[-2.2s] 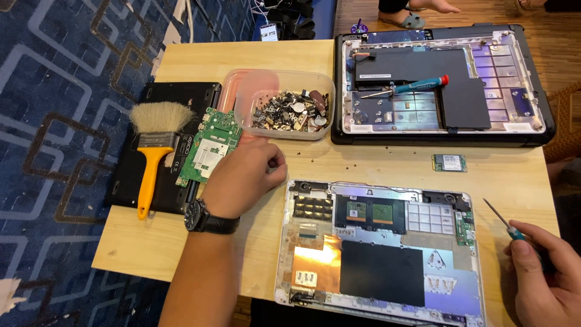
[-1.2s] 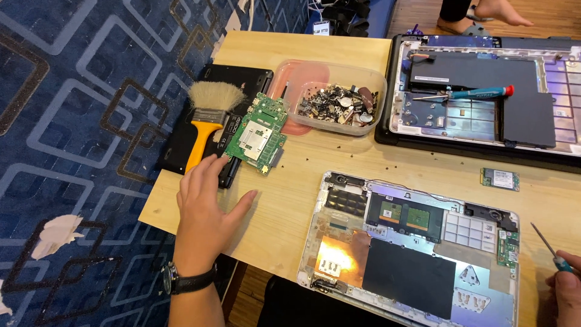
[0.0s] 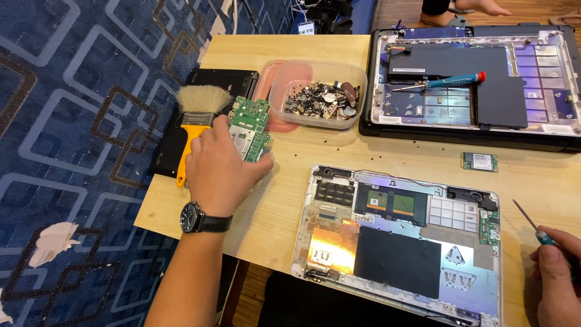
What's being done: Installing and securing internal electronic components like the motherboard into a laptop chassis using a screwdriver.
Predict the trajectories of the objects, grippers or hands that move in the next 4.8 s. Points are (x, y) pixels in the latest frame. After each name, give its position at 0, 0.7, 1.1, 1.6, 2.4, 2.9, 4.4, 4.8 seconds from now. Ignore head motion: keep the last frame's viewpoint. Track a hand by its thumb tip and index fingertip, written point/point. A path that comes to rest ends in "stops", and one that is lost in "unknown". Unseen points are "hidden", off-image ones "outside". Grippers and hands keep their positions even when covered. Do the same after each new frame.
green laptop motherboard: (247, 133) (313, 258) (321, 243) (323, 238) (325, 237) (325, 237) (320, 243) (326, 239)
teal precision screwdriver with red cap: (542, 236) (561, 234) (484, 214) (370, 185) (374, 183) (372, 186) (365, 208) (372, 206)
left hand: (268, 157)/(227, 126) (350, 309)/(303, 226) (357, 281)/(309, 209) (359, 285)/(312, 216) (359, 279)/(311, 221) (359, 280)/(310, 220) (354, 288)/(303, 233) (362, 283)/(306, 219)
right hand: (547, 244)/(544, 230) (564, 243)/(556, 230) (513, 257)/(524, 243) (360, 217)/(341, 205) (363, 215)/(346, 203) (358, 218)/(351, 209) (340, 217)/(330, 211) (347, 219)/(356, 234)

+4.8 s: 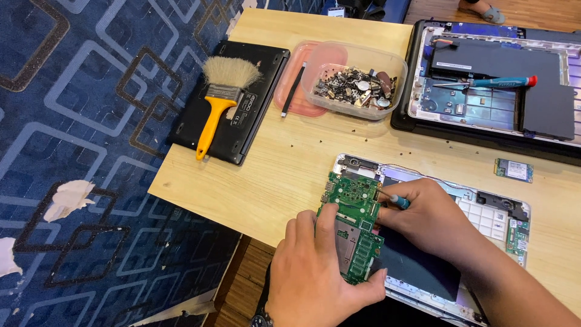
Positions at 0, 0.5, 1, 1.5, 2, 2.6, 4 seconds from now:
green laptop motherboard: (354, 227) (355, 226) (354, 230) (353, 227) (353, 230) (352, 221) (353, 214)
teal precision screwdriver with red cap: (398, 201) (400, 196) (401, 193) (407, 193) (430, 188) (419, 188) (398, 193)
left hand: (382, 276)/(332, 206) (390, 274)/(337, 201) (325, 216)/(342, 197) (338, 195)/(346, 187) (357, 262)/(352, 206) (356, 274)/(338, 188) (320, 275)/(322, 211)
right hand: (370, 211)/(378, 227) (369, 208)/(389, 221) (377, 203)/(376, 205) (392, 197)/(381, 186) (404, 177)/(398, 169) (395, 184)/(391, 172) (382, 203)/(380, 171)

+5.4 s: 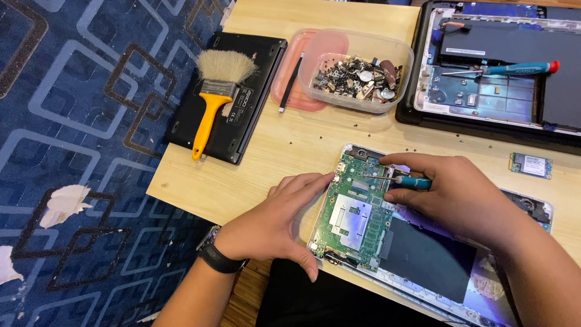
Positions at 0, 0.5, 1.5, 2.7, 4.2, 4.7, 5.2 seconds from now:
teal precision screwdriver with red cap: (405, 182) (407, 180) (466, 146) (419, 185) (400, 199) (389, 197) (386, 197)
left hand: (316, 280)/(334, 175) (322, 243)/(331, 182) (347, 231)/(360, 173) (363, 229)/(361, 179) (354, 223)/(360, 189) (355, 223)/(362, 187) (356, 227)/(356, 187)
right hand: (387, 197)/(380, 165) (387, 199)/(382, 166) (429, 144)/(434, 130) (396, 182)/(397, 161) (381, 196)/(376, 178) (371, 193)/(367, 184) (369, 195)/(368, 184)

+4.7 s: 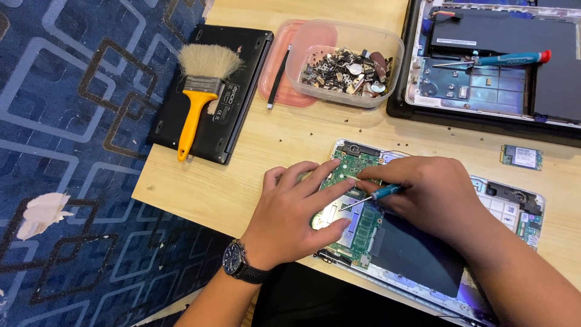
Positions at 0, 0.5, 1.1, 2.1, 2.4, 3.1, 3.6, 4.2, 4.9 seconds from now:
teal precision screwdriver with red cap: (381, 193) (378, 192) (384, 190) (368, 222) (368, 225) (383, 204) (385, 188) (384, 187) (418, 174)
left hand: (348, 220)/(354, 183) (348, 225)/(348, 184) (349, 223)/(351, 174) (349, 223)/(349, 178) (348, 223)/(343, 172) (348, 223)/(348, 181) (349, 224)/(349, 181) (349, 224)/(350, 183) (351, 224)/(355, 184)
right hand: (363, 189)/(359, 180) (361, 191)/(360, 179) (376, 199)/(357, 171) (375, 187)/(363, 178) (375, 194)/(359, 188) (384, 195)/(349, 185) (370, 192)/(355, 180) (374, 198)/(360, 183) (398, 154)/(393, 143)

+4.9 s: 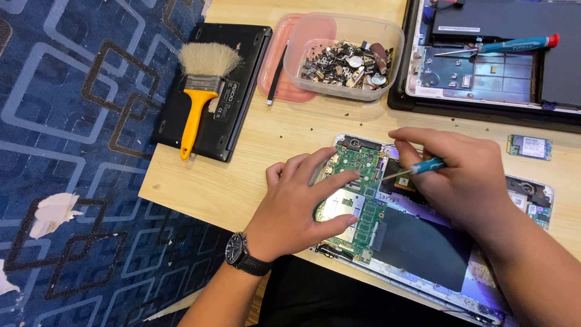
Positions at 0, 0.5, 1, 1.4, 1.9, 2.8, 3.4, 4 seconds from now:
teal precision screwdriver with red cap: (421, 167) (418, 171) (419, 159) (465, 159) (578, 267) outside outside hidden
left hand: (354, 219)/(358, 178) (357, 221)/(359, 183) (356, 220)/(359, 178) (356, 224)/(354, 170) (353, 225)/(344, 165) (350, 251)/(366, 171) (340, 238)/(350, 179) (370, 252)/(355, 176)
right hand: (401, 147)/(395, 136) (401, 150)/(395, 140) (397, 151)/(400, 122) (439, 131)/(447, 104) (546, 237)/(543, 224) (570, 244)/(549, 234) (564, 243)/(540, 235) (562, 245)/(536, 238)

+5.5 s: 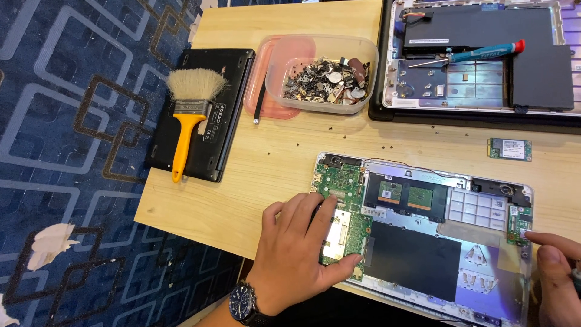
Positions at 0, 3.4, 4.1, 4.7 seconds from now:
teal precision screwdriver with red cap: (576, 276) hidden (391, 139) (368, 168)
left hand: (358, 254)/(335, 200) (318, 171)/(320, 164) (315, 183)/(316, 164) (316, 182)/(318, 165)

